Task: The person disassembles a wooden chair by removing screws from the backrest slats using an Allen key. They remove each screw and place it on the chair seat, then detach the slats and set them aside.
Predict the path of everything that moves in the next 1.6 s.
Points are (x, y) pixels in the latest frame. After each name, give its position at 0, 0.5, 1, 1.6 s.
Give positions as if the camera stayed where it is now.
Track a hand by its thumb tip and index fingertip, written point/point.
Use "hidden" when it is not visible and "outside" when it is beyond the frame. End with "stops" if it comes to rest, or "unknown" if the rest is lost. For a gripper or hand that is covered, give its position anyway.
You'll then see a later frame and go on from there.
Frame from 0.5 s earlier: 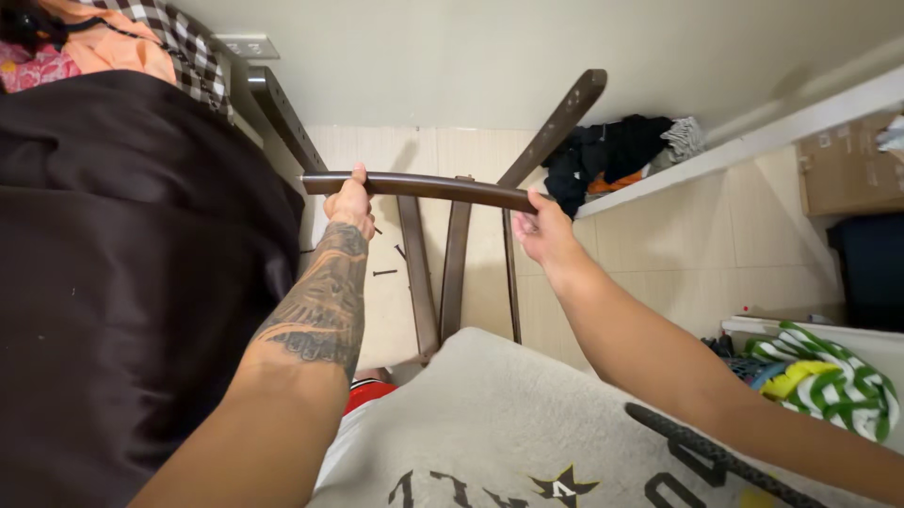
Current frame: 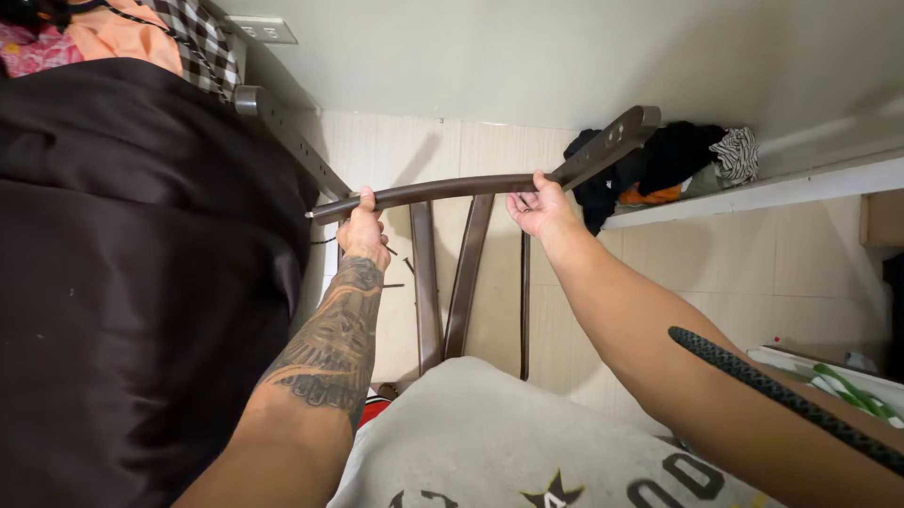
curved dark wooden backrest slat: (431, 189) (436, 188) (461, 187) (489, 192)
left hand: (364, 188)/(373, 206) (373, 189)/(378, 207) (337, 171)/(270, 156) (380, 201)/(359, 184)
right hand: (537, 172)/(526, 179) (512, 169)/(505, 179) (477, 174)/(468, 174) (507, 180)/(500, 179)

